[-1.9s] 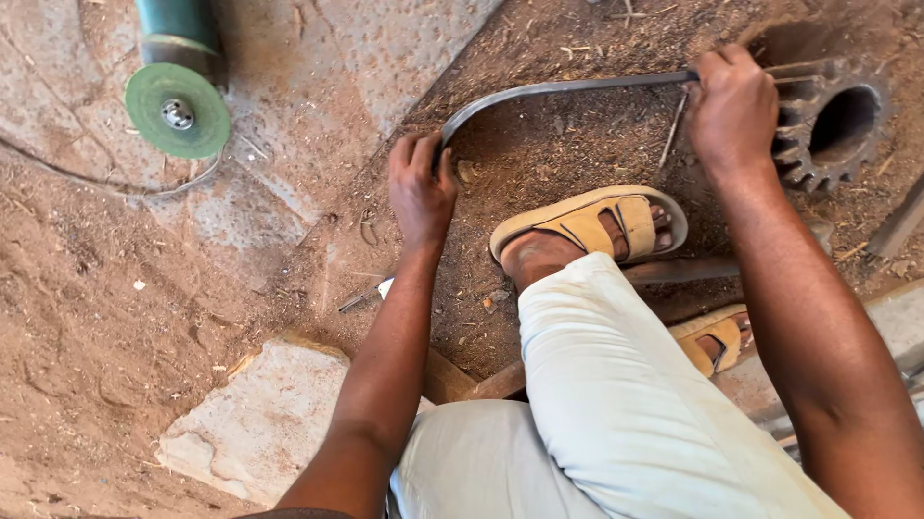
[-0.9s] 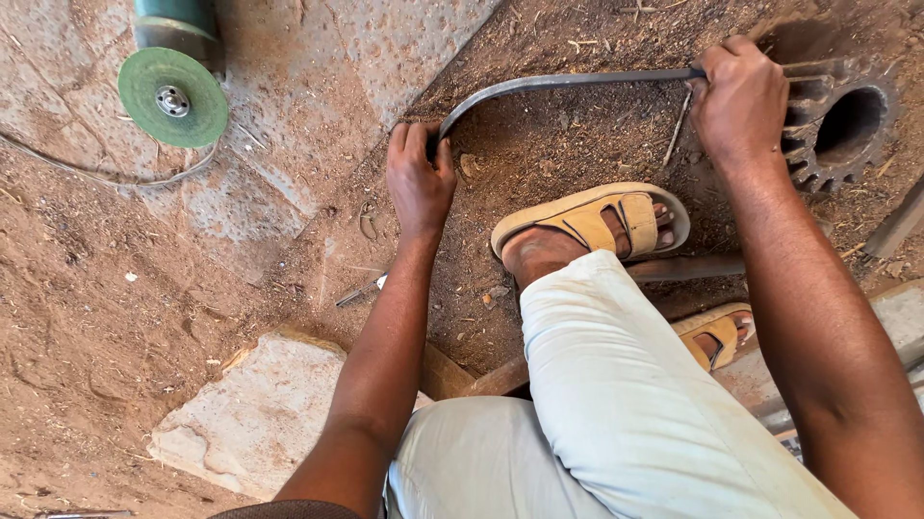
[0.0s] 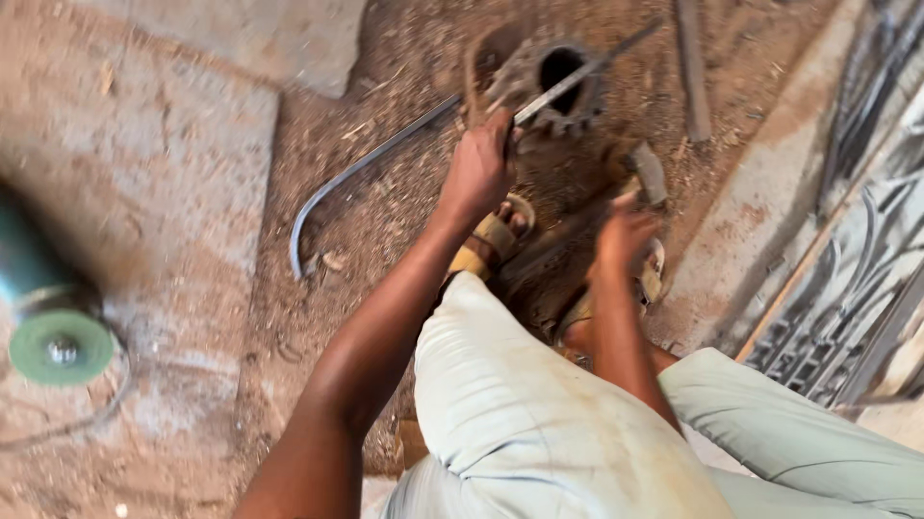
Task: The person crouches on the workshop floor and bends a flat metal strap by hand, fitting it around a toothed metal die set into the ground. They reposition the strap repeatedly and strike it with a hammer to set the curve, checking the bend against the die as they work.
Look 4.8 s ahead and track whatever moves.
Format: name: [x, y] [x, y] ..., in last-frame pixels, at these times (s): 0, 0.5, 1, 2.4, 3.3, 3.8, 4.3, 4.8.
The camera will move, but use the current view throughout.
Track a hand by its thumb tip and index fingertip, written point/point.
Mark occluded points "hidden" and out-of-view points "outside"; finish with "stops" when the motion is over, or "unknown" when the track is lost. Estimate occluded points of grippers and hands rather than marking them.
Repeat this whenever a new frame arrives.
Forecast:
curved flat metal strap: [560, 88] [578, 66] [567, 63] [555, 42] [524, 57] [369, 146] [376, 157] [375, 156]
wooden-handled hammer: [585, 219] [637, 218] [688, 94] [773, 74] [556, 243] stops
left hand: [515, 129]/[506, 130] [513, 120]/[496, 126] [507, 120]/[498, 116] [513, 112]/[506, 140] [471, 119]/[466, 169] [302, 234]/[290, 224] [313, 242]/[297, 232] [311, 244]/[302, 242]
right hand: [633, 173]/[651, 192] [637, 208]/[623, 211] [618, 148]/[656, 138] [701, 140]/[711, 123] [579, 140]/[627, 95] [402, 132]/[399, 125] [412, 135]/[411, 133] [442, 116]/[443, 110]

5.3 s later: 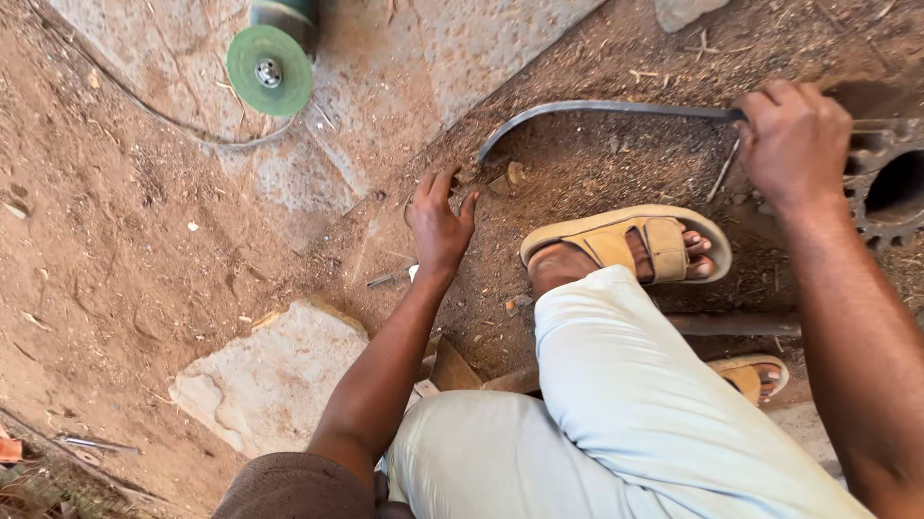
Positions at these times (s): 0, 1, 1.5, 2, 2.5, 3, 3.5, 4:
curved flat metal strap: [599, 105] [616, 110] [612, 111] [611, 110] [609, 110] [609, 111] [623, 112] [622, 112]
left hand: [476, 194]/[457, 165] [497, 152]/[489, 146] [494, 155]/[487, 148] [493, 154]/[487, 148] [490, 153]/[488, 148] [491, 153]/[487, 147] [493, 156]/[477, 137] [497, 152]/[490, 139]
right hand: [741, 120]/[747, 110] [757, 114]/[761, 117] [758, 115]/[762, 118] [755, 118]/[761, 118] [759, 112]/[759, 117] [759, 117]/[755, 118] [888, 90]/[888, 81] [790, 102]/[780, 102]

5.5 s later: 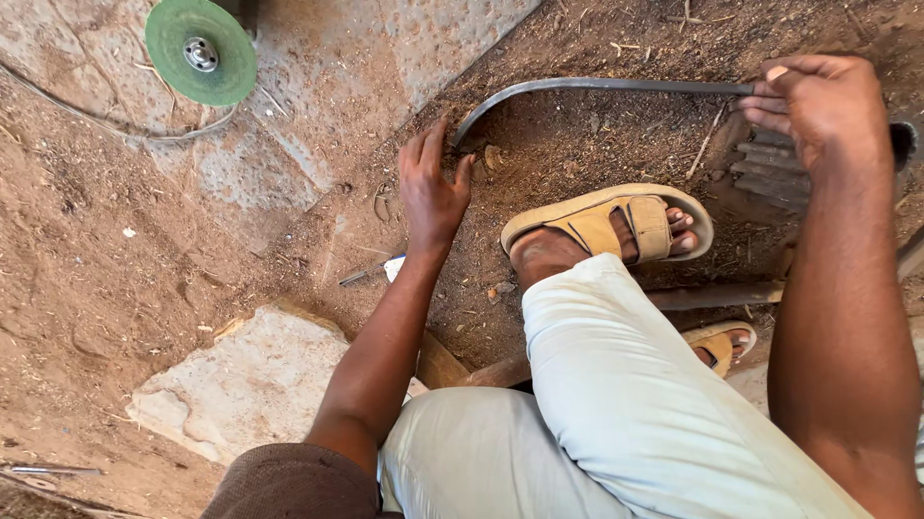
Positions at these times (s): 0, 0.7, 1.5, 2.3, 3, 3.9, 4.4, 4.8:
curved flat metal strap: [585, 82] [586, 83] [596, 88] [604, 94] [598, 93] [868, 3] [855, 126] [866, 121]
wooden-handled hammer: [729, 296] [729, 296] [729, 296] [729, 296] [729, 296] [729, 296] [710, 272] [811, 306]
left hand: [470, 159]/[439, 119] [460, 145]/[450, 138] [479, 150]/[467, 148] [479, 159]/[468, 152] [473, 154]/[463, 152] [690, 121]/[684, 115] [714, 136]/[695, 121] [739, 122]/[703, 109]
right hand: [774, 74]/[767, 67] [763, 84]/[760, 73] [785, 89]/[780, 77] [786, 96]/[785, 84] [738, 108]/[756, 81] [824, 21]/[837, 10] [676, 254]/[669, 273] [775, 289]/[754, 282]

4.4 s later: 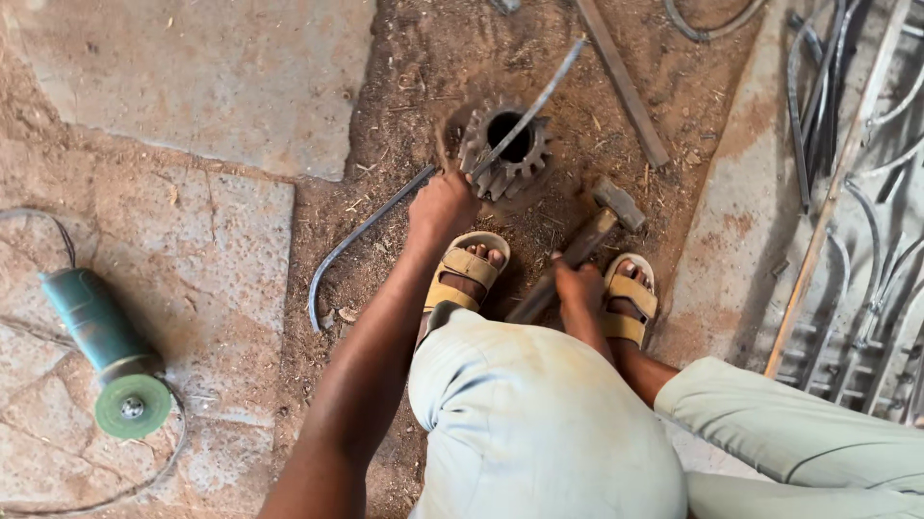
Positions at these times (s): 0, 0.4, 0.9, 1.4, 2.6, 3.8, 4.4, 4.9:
curved flat metal strap: [525, 118] [524, 113] [507, 145] [512, 126] [478, 148] [463, 139] [480, 142] [360, 230]
wooden-handled hammer: [585, 245] [602, 218] [547, 144] [563, 130] [533, 146] [540, 132] [588, 244] [588, 244]
left hand: [467, 189]/[457, 189] [466, 173]/[451, 182] [476, 177]/[468, 192] [470, 193]/[450, 193] [441, 183]/[430, 187] [386, 150]/[372, 167] [475, 220]/[490, 209] [313, 306]/[282, 292]
right hand: [559, 255]/[578, 268] [589, 227]/[583, 232] [537, 180]/[566, 157] [552, 182]/[578, 172] [527, 189]/[554, 159] [537, 178]/[545, 164] [482, 190]/[482, 181] [382, 224]/[369, 218]

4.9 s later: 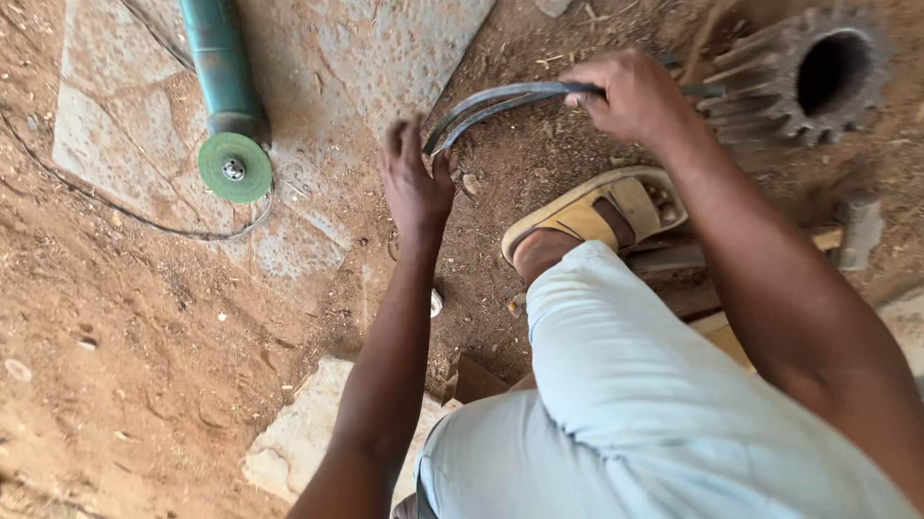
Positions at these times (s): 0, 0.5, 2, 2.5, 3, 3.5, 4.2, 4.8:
curved flat metal strap: [537, 88] [528, 92] [553, 102] stops
left hand: [440, 148]/[419, 115] [442, 176]/[432, 174] [457, 186]/[442, 182] [457, 192]/[452, 192] [455, 191]/[450, 197] [456, 192]/[452, 196] stops
right hand: [565, 95]/[555, 78] [535, 88]/[535, 83] [717, 68]/[709, 54] [715, 55]/[708, 54] [710, 57]/[706, 56] [710, 55]/[698, 49] [726, 60]/[708, 53] [723, 63]/[709, 54]

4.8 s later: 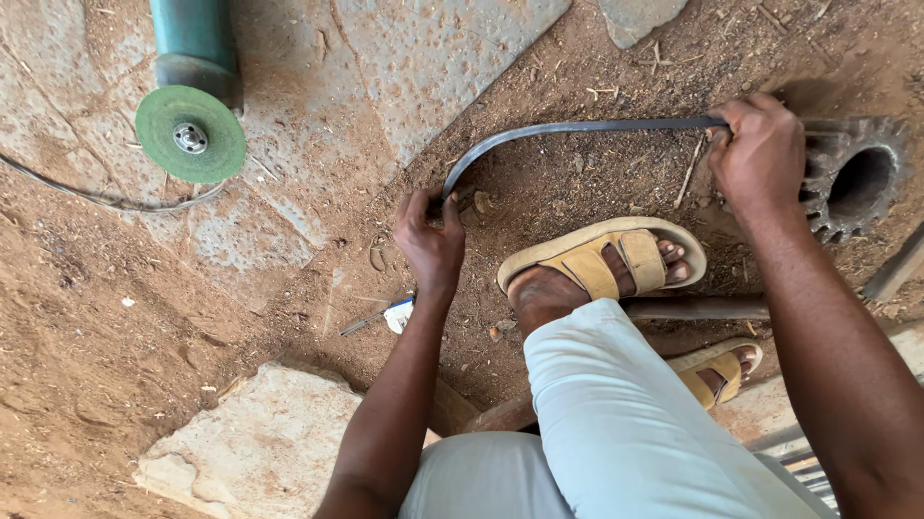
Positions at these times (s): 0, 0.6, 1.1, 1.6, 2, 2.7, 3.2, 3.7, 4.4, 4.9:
curved flat metal strap: [566, 127] [564, 122] [570, 121] [614, 126] [667, 125] [835, 164] [801, 160] [770, 153] [825, 149] [838, 137]
wooden-handled hammer: [722, 308] [722, 308] [722, 308] [722, 308] [722, 308] [873, 343] [855, 236] [849, 246] [829, 256] [687, 309]
left hand: [448, 198]/[444, 196] [435, 191]/[434, 193] [453, 171]/[436, 158] [497, 176]/[501, 161] [572, 201]/[565, 204] [704, 167]/[686, 171] [728, 177]/[722, 145] [707, 155]/[723, 122] [727, 164]/[706, 151] [743, 147]/[730, 152]
right hand: [728, 125]/[718, 113] [720, 122]/[709, 111] [628, 146]/[620, 118] [660, 144]/[645, 123] [724, 276]/[707, 291] [806, 367]/[797, 354] [791, 271]/[808, 267] [822, 272]/[842, 266] [781, 292]/[769, 284] [802, 280]/[861, 284]

